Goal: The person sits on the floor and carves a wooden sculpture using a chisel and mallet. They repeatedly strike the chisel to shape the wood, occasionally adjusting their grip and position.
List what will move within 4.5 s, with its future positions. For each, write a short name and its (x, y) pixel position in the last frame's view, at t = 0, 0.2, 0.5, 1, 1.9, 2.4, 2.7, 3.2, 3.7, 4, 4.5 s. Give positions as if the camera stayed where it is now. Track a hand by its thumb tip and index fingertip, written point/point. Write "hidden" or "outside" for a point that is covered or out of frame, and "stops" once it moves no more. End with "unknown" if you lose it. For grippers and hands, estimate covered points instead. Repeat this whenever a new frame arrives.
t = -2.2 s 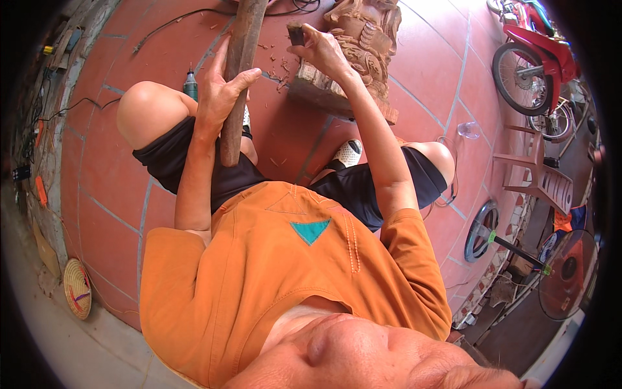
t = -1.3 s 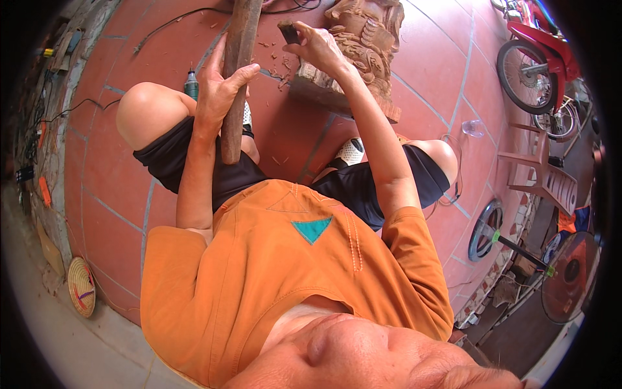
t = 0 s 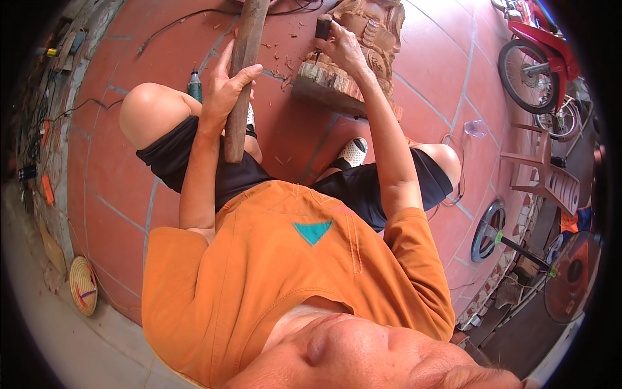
long wooden mallet club: (244, 64) (242, 65) (242, 67) (254, 71) (250, 69) (257, 67) (251, 60) (293, 37) (292, 27) (295, 22) (303, 20)
dark-handled chisel: (322, 39) (312, 37) (305, 44) (296, 47) (323, 44) (327, 49) (326, 51) (328, 54) (335, 64) stops
left hand: (261, 67)/(242, 41) (259, 68)/(241, 41) (261, 69)/(241, 37) (269, 70)/(249, 37) (269, 69)/(248, 39) (277, 72)/(256, 37) (281, 58)/outside (307, 52)/(339, 13) (303, 39)/(330, 4) (305, 39)/outside (318, 40)/outside
right hand: (309, 40)/(317, 29) (299, 43)/(307, 27) (293, 51)/(301, 35) (286, 55)/(292, 36) (311, 49)/(318, 41) (312, 54)/(319, 48) (309, 54)/(318, 51) (311, 53)/(320, 49) (328, 59)/(333, 55) stops

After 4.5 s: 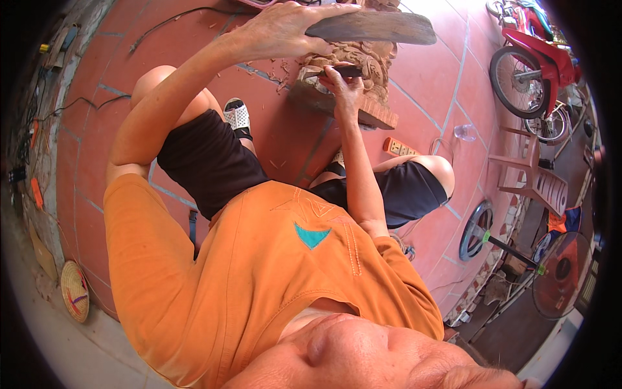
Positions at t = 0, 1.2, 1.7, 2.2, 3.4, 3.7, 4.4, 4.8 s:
long wooden mallet club: (313, 28) (304, 35) (308, 51) (307, 49) (296, 46) (310, 44) outside outside
dark-handled chisel: (335, 72) (337, 74) (330, 74) (329, 72) (330, 66) (332, 66) (316, 73) (294, 84)
left hand: (327, 50)/(354, 2) (315, 54)/(345, 11) (320, 67)/(360, 41) (315, 66)/(356, 35) (309, 58)/(341, 31) (320, 59)/(351, 29) (337, 3)/outside outside
right hand: (329, 68)/(335, 64) (330, 70)/(334, 66) (320, 69)/(326, 66) (317, 68)/(322, 66) (320, 62)/(324, 61) (323, 62)/(326, 60) (306, 70)/(312, 62) (291, 87)/(297, 67)

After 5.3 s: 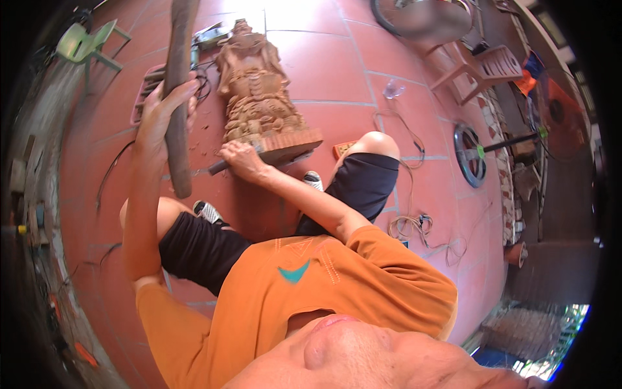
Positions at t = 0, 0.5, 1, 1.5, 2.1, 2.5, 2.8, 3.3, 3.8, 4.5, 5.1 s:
long wooden mallet club: (177, 88) (166, 115) (168, 122) (171, 126) (171, 130) (171, 130) (169, 132) (168, 134) (160, 141) (171, 185) (177, 185)
dark-handled chisel: (229, 162) (243, 171) (248, 172) (247, 172) (245, 170) (248, 175) (246, 175) (247, 169) (245, 131) (203, 139) (202, 149)
left hand: (192, 82)/(195, 74) (180, 79)/(180, 86) (180, 82)/(181, 87) (183, 82)/(189, 85) (183, 84)/(189, 85) (184, 84)/(189, 85) (182, 85)/(187, 86) (178, 88)/(184, 87) (166, 95)/(168, 98) (178, 176)/(175, 170) (189, 178)/(183, 181)
right hand: (228, 167)/(224, 154) (237, 169)/(227, 158) (244, 170)/(230, 155) (244, 170)/(230, 155) (245, 167)/(228, 154) (245, 172)/(230, 158) (244, 174)/(231, 166) (245, 168)/(228, 155) (230, 142)/(232, 128) (202, 151)/(192, 133) (199, 160)/(191, 141)

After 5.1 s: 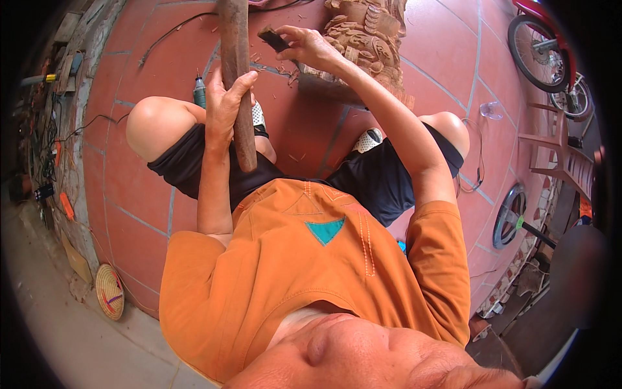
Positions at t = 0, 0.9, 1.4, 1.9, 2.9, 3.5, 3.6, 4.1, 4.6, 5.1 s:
long wooden mallet club: (236, 73) (234, 81) (238, 90) (240, 87) (241, 78) (241, 79) (239, 77) (241, 78) stops
dark-handled chisel: (283, 48) (276, 56) (278, 53) (279, 54) (302, 34) (291, 42) (290, 43) (283, 49) (290, 45) (298, 41)
left hand: (254, 71)/(245, 71) (250, 82)/(242, 78) (248, 80)/(241, 75) (255, 81)/(245, 73) (257, 79)/(248, 64) (258, 77)/(250, 69) (256, 76)/(248, 69) (256, 75)/(244, 61) (259, 76)/(251, 68) (266, 77)/(253, 59)
right hand: (273, 58)/(274, 35) (272, 65)/(266, 41) (274, 64)/(267, 39) (275, 64)/(268, 39) (292, 42)/(296, 19) (284, 52)/(286, 25) (283, 53)/(285, 26) (279, 59)/(276, 35) (287, 50)/(285, 27) (290, 48)/(293, 25)

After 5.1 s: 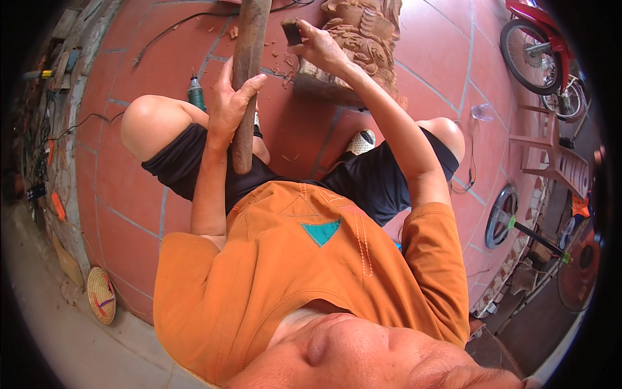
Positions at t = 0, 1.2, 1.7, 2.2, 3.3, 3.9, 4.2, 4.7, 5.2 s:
long wooden mallet club: (245, 76) (240, 56) (273, 22) (265, 24) (253, 26) (244, 56) (259, 76) (260, 77) (249, 67)
dark-handled chisel: (295, 42) (333, 38) (347, 50) (339, 50) (305, 44) (297, 48) (297, 47) (297, 47) (307, 47)
left hand: (265, 75)/(252, 58) (269, 55)/(256, 18) (311, 18)/outside (308, 13)/outside (287, 20)/outside (260, 56)/(248, 35) (274, 67)/(257, 41) (270, 68)/(260, 50) (265, 65)/(254, 42)
right hand: (288, 49)/(291, 26) (321, 41)/(327, 27) (337, 46)/(343, 42) (328, 47)/(337, 41) (298, 53)/(299, 30) (291, 58)/(289, 33) (292, 58)/(291, 33) (292, 57)/(290, 32) (298, 56)/(307, 37)

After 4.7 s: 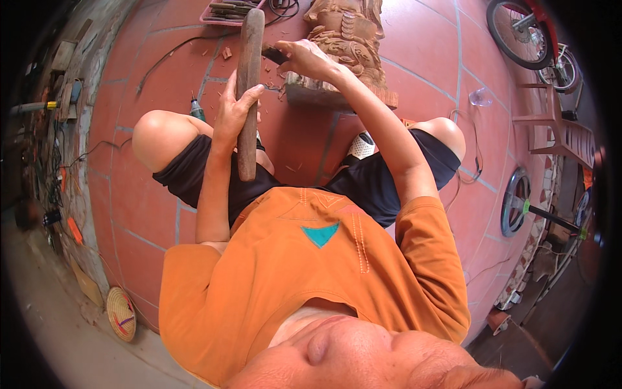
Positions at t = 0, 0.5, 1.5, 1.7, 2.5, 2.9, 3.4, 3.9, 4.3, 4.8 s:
long wooden mallet club: (248, 93) (236, 85) (234, 87) (233, 87) (250, 97) (237, 89) (240, 89) (246, 94) (248, 98) (250, 100)
dark-handled chisel: (282, 60) (291, 59) (291, 60) (291, 60) (288, 64) (299, 55) (293, 62) (286, 67) stops
right hand: (278, 70)/(273, 47) (283, 68)/(289, 50) (281, 70)/(291, 52) (282, 70)/(288, 50) (279, 73)/(280, 48) (290, 63)/(295, 44) (286, 72)/(289, 49) (279, 76)/(280, 52) stops

